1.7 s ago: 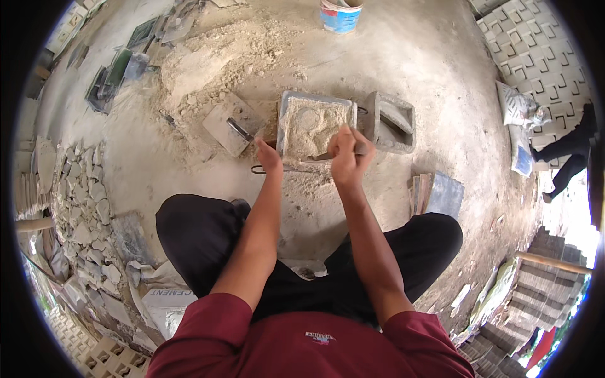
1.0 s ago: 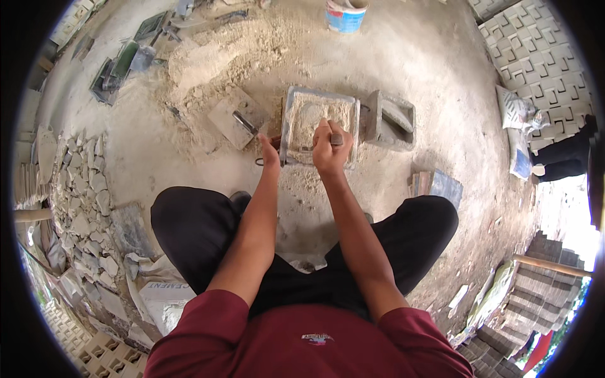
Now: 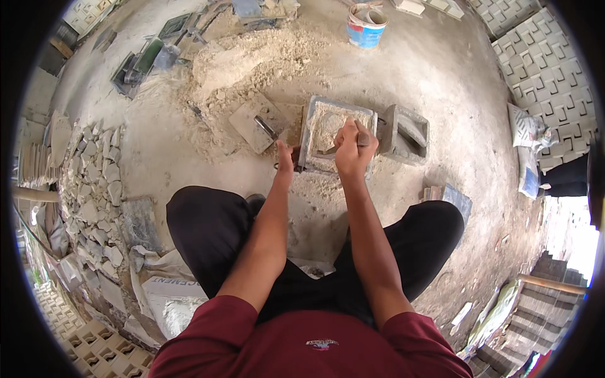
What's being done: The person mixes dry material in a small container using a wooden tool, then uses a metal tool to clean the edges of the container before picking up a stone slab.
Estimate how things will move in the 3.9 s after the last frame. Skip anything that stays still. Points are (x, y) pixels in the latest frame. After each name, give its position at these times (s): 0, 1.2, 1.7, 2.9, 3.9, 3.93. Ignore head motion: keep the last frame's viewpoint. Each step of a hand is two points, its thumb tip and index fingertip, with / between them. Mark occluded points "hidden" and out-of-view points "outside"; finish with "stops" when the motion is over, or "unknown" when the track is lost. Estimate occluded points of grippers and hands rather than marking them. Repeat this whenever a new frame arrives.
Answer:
hammer with metal head and brown handle: (342, 146) (369, 150) (345, 123) (334, 140) stops
left hand: (277, 140)/(303, 144) (300, 135)/(292, 128) (284, 139)/(296, 136) (279, 145)/(284, 148) stops
right hand: (348, 120)/(344, 141) (406, 126)/(389, 144) (381, 95)/(368, 124) (361, 117)/(348, 145) (331, 124)/(328, 146) (332, 121)/(329, 144)

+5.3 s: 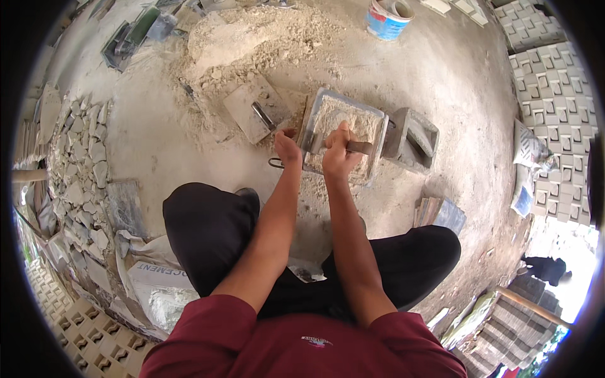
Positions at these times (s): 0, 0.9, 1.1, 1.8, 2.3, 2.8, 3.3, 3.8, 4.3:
hammer with metal head and brown handle: (337, 145) (327, 156) (335, 159) (333, 160) (331, 151) (341, 135) (352, 124) (346, 121) (354, 108)
left hand: (280, 134)/(293, 132) (280, 134)/(293, 133) (281, 135)/(293, 134) (279, 132)/(292, 131) (282, 135)/(294, 136) (284, 133)/(294, 137) (280, 137)/(288, 145) stops
right hand: (344, 126)/(335, 149) (334, 135)/(327, 160) (343, 139)/(330, 161) (344, 143)/(333, 163) (340, 135)/(332, 154) (355, 114)/(347, 138) (360, 104)/(349, 126) (356, 103)/(347, 124) (370, 93)/(362, 113)

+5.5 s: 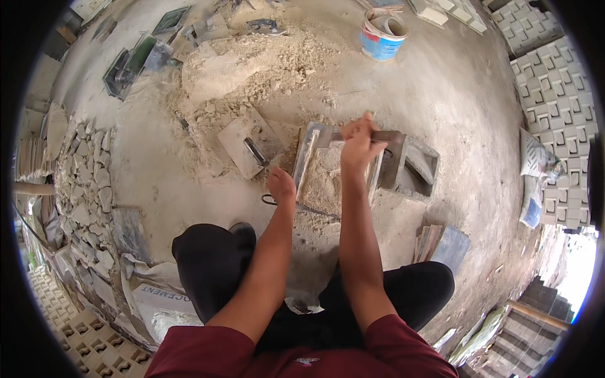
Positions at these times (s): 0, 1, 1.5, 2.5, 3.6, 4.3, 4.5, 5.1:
hammer with metal head and brown handle: (350, 136) (339, 149) (342, 156) (337, 169) (350, 176) (346, 189) (334, 188) (348, 189)
right hand: (363, 112)/(360, 135) (345, 128)/(339, 151) (351, 141)/(341, 166) (353, 147)/(341, 173) (364, 159)/(355, 183) (363, 169)/(352, 191) (351, 172)/(342, 193) (365, 170)/(355, 193)

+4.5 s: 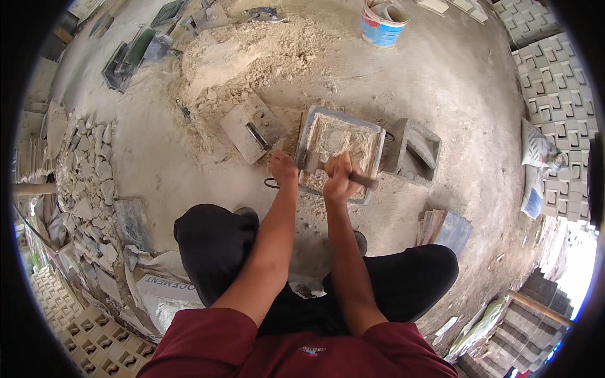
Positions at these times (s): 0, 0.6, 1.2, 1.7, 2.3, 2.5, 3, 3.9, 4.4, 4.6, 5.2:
hammer with metal head and brown handle: (337, 170) (350, 170) (340, 173) (344, 178) (345, 179) (345, 182) (348, 178) (345, 162) (359, 143) (348, 136) (356, 122)
right hand: (353, 154)/(344, 174) (366, 152)/(357, 174) (358, 156)/(349, 178) (360, 164)/(351, 184) (360, 162)/(351, 184) (361, 162)/(351, 184) (363, 163)/(354, 185) (366, 143)/(356, 163) (373, 122)/(366, 144) (359, 118)/(352, 141) (367, 100)/(361, 123)

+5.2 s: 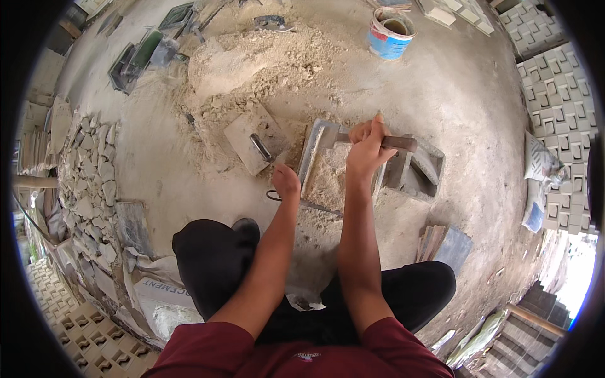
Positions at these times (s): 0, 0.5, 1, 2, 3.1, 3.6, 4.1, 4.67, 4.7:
hammer with metal head and brown handle: (361, 139) (352, 144) (340, 139) (340, 124) (314, 168) (332, 207) (331, 193) (340, 190) (342, 192)
left hand: (280, 162)/(291, 168) (282, 162)/(292, 169) (285, 162)/(296, 171) (313, 145)/(305, 135) (330, 156)/(321, 170) (348, 196)/(342, 196) (275, 156)/(289, 158) (281, 159)/(297, 166) (281, 159)/(297, 166)
right hand: (373, 117)/(367, 141) (365, 121)/(358, 143) (347, 123)/(344, 145) (349, 86)/(346, 114) (393, 162)/(378, 149) (336, 228)/(346, 210) (358, 162)/(346, 193) (361, 170)/(351, 194) (362, 170)/(351, 194)

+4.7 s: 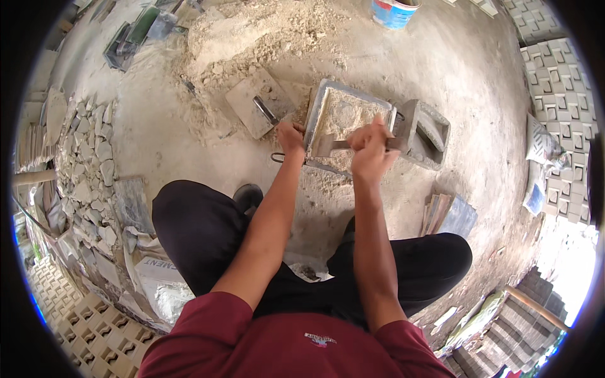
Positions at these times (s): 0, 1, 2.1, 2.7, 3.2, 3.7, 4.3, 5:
hammer with metal head and brown handle: (354, 145) (349, 144) (355, 111) (354, 89) (351, 106) (370, 113) (373, 124) (358, 132)
right hand: (374, 122)/(363, 146) (367, 123)/(356, 150) (370, 86)/(363, 114) (371, 63)/(365, 89) (356, 81)/(363, 109) (370, 85)/(369, 116) (380, 104)/(380, 123) (368, 107)/(365, 130)

